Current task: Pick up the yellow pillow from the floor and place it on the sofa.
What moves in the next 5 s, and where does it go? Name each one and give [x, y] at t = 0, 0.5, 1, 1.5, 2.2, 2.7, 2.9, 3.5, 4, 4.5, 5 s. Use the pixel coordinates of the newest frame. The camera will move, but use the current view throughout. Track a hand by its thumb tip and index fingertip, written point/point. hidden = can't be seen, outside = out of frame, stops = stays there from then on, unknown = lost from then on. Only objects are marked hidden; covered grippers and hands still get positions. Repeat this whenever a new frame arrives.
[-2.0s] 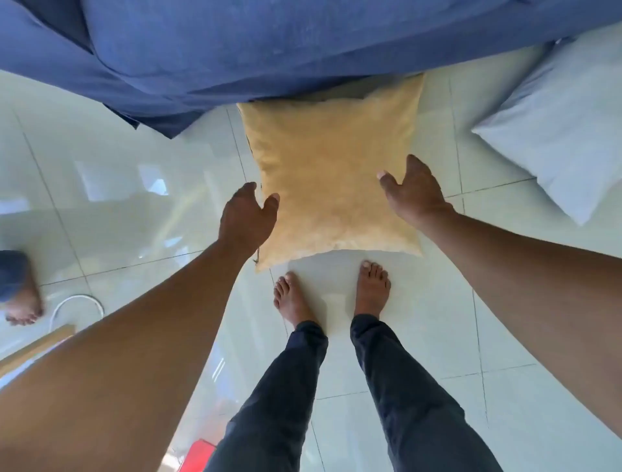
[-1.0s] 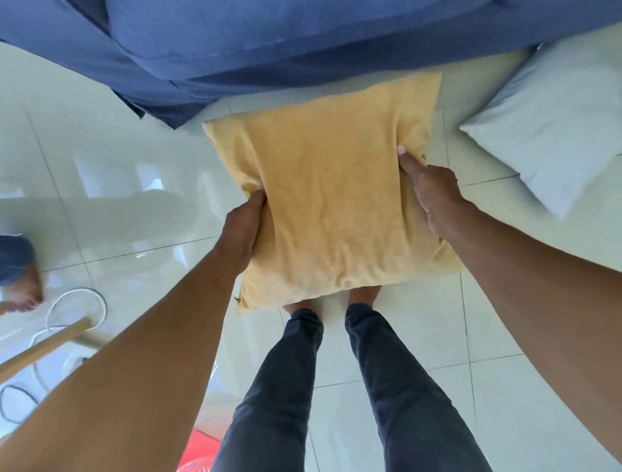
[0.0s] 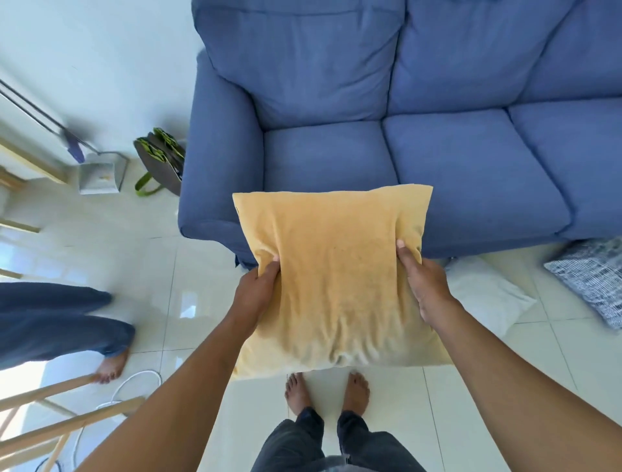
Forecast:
yellow pillow: [337, 280] [339, 232] [328, 182] [325, 164] [325, 133] [322, 113] [322, 123] [319, 122] [318, 125] [308, 121] [308, 121]
left hand: [277, 255]/[279, 265] [273, 199]/[277, 215] [262, 129]/[266, 148] [263, 91]/[266, 115] [283, 71]/[286, 69] [286, 84]/[282, 80] [287, 86]/[283, 81] [261, 39]/[260, 50] [264, 40]/[257, 50] [312, 43]/[304, 45] [399, 71]/[396, 61]
right hand: [401, 238]/[399, 260] [411, 179]/[404, 199] [372, 105]/[369, 127] [363, 72]/[362, 98] [355, 60]/[358, 68] [348, 81]/[357, 72] [347, 86]/[355, 82] [363, 34]/[365, 33] [365, 40]/[369, 44] [380, 35]/[390, 45] [430, 78]/[457, 74]

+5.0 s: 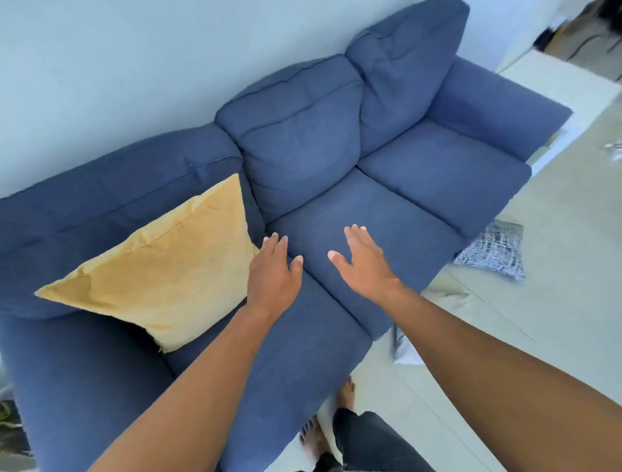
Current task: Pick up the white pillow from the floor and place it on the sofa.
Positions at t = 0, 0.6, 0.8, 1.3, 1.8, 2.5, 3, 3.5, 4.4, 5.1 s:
white pillow: [426, 329] [426, 329] [426, 329] [426, 329] [426, 329] [426, 329] [440, 326] [485, 322] [560, 264] [462, 191]
left hand: [295, 255]/[280, 237] [451, 294]/[436, 263] [491, 309]/[477, 276] [522, 306]/[505, 279] [495, 292]/[480, 275] [426, 314]/[412, 312] [432, 314]/[419, 319] [464, 309]/[464, 310] [522, 240]/[527, 240] [420, 180]/[425, 179]
right hand: [333, 250]/[350, 226] [490, 310]/[513, 293] [531, 324]/[554, 309] [556, 320]/[576, 312] [522, 300]/[539, 298] [458, 320]/[471, 319] [463, 313]/[465, 326] [517, 307]/[520, 323] outside/[605, 260] [496, 164]/[497, 171]

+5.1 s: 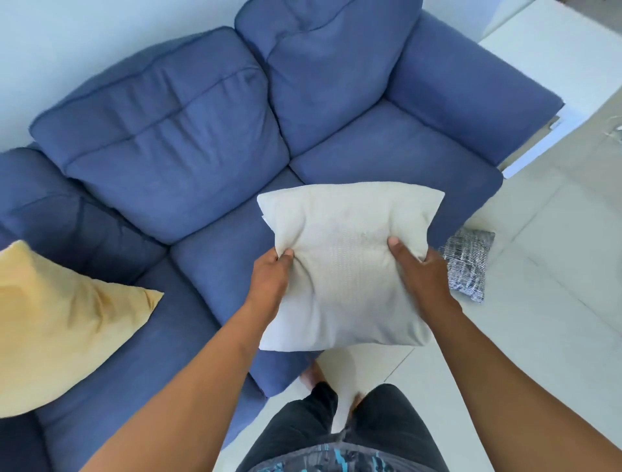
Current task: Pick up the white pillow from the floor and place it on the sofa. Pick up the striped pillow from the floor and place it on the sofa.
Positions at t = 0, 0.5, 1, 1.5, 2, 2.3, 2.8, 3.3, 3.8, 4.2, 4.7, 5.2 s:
white pillow: [347, 265] [292, 246] [273, 227] [229, 195] [230, 195] [229, 194] [222, 204] stops
left hand: [285, 251]/[295, 247] [234, 237]/[235, 237] [234, 234]/[229, 230] [206, 220]/[193, 215] [169, 192]/[162, 197] [142, 188]/[145, 198] [179, 201]/[183, 207] [335, 182]/[317, 170] [463, 207]/[450, 180] [550, 231]/[539, 200] [579, 233]/[562, 208] [548, 220]/[534, 206]
right hand: [388, 237]/[393, 243] [312, 193]/[319, 197] [292, 186]/[295, 176] [256, 180]/[259, 164] [242, 138]/[252, 135] [252, 124]/[255, 120] [272, 144]/[279, 135] [369, 172]/[379, 153] [500, 220]/[521, 205] [587, 248]/[616, 238] [616, 241]/outside [571, 223]/[585, 220]

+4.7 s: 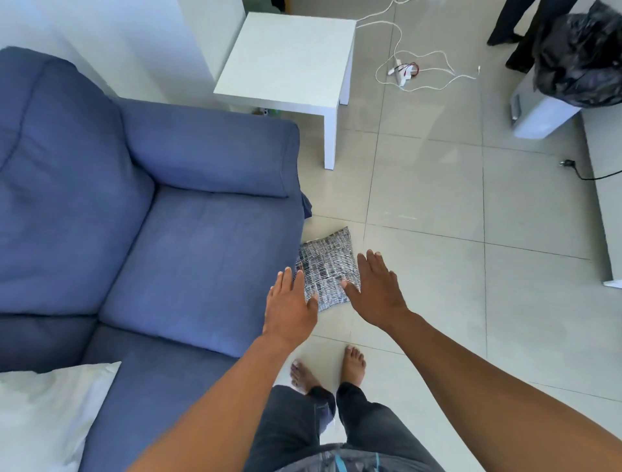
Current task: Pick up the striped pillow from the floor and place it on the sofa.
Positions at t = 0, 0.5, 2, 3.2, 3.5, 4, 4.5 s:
black and white striped pillow: [328, 269] [328, 269] [340, 264] [318, 219] [282, 215] [163, 203] [106, 213]
left hand: [315, 292]/[297, 267] [317, 259]/[305, 246] [324, 261]/[327, 268] [280, 214]/[281, 218] [233, 219]/[237, 215] [120, 231]/[122, 228] [51, 236]/[59, 242]
right hand: [346, 278]/[363, 253] [336, 247]/[351, 230] [349, 243]/[356, 253] [339, 176]/[348, 188] [292, 168]/[305, 177] [177, 164]/[185, 155] [110, 172]/[117, 169]

